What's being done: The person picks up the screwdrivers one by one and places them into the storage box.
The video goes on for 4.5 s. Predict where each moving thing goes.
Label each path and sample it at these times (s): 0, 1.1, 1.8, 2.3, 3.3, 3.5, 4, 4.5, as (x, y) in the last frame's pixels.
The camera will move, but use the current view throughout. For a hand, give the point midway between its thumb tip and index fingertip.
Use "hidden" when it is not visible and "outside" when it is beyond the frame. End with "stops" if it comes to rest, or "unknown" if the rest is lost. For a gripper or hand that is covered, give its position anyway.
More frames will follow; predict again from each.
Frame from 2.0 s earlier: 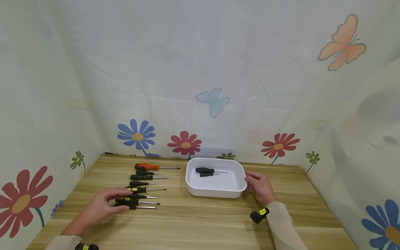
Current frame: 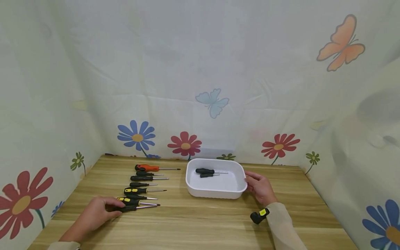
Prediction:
dark green-black screwdriver: (134, 208) (134, 208) (140, 202) (158, 188) (183, 173) (186, 172) (192, 170) (198, 169)
left hand: (122, 209) (123, 208) (133, 199) (148, 186) (174, 171) (177, 170) (183, 169) (189, 168)

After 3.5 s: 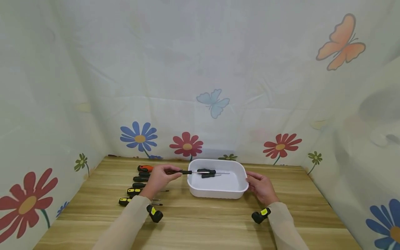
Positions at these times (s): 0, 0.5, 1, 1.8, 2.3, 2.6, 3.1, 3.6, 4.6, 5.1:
dark green-black screwdriver: (188, 172) (194, 170) (200, 169) (207, 172) (209, 174) (210, 175) stops
left hand: (179, 171) (185, 169) (191, 168) (201, 170) (204, 170) (202, 175) (201, 176) (200, 175) (197, 171) (188, 173)

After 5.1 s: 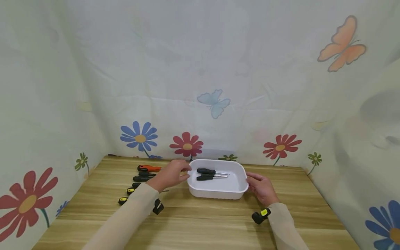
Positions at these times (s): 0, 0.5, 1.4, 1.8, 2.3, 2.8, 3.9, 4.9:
black and yellow screwdriver: (124, 201) (124, 201) (124, 201) (124, 201) (124, 201) (124, 201) (137, 203) (142, 199)
left hand: (188, 173) (177, 177) (152, 186) (136, 190) (129, 192) (128, 196) (129, 200) (131, 198)

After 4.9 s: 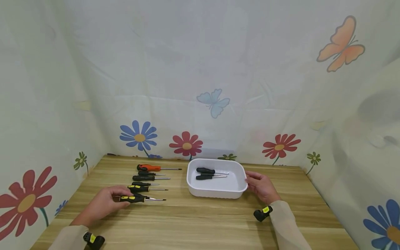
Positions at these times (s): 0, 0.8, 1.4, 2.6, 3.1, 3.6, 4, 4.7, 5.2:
black and yellow screwdriver: (142, 199) (160, 186) (176, 176) (198, 170) (205, 171) (209, 172) (211, 173) (212, 177) (211, 178)
left hand: (131, 197) (148, 185) (164, 175) (186, 167) (194, 168) (199, 169) (203, 171) (202, 176) (200, 178)

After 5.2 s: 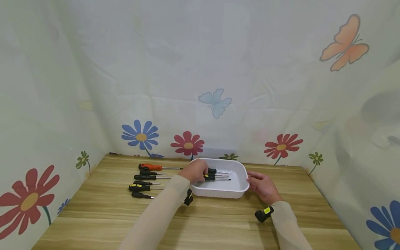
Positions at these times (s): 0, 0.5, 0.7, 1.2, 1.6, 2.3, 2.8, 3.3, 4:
left hand: (202, 177) (202, 178) (202, 179) (201, 179) (202, 179) (200, 176) (196, 173) (189, 175) (175, 180)

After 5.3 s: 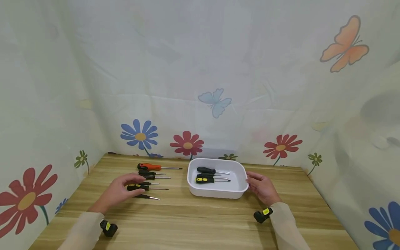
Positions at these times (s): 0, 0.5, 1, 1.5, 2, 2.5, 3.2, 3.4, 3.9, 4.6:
left hand: (144, 183) (136, 187) (135, 188) (135, 190) (135, 192) (135, 194) (137, 195) (138, 195) (139, 196) (145, 188)

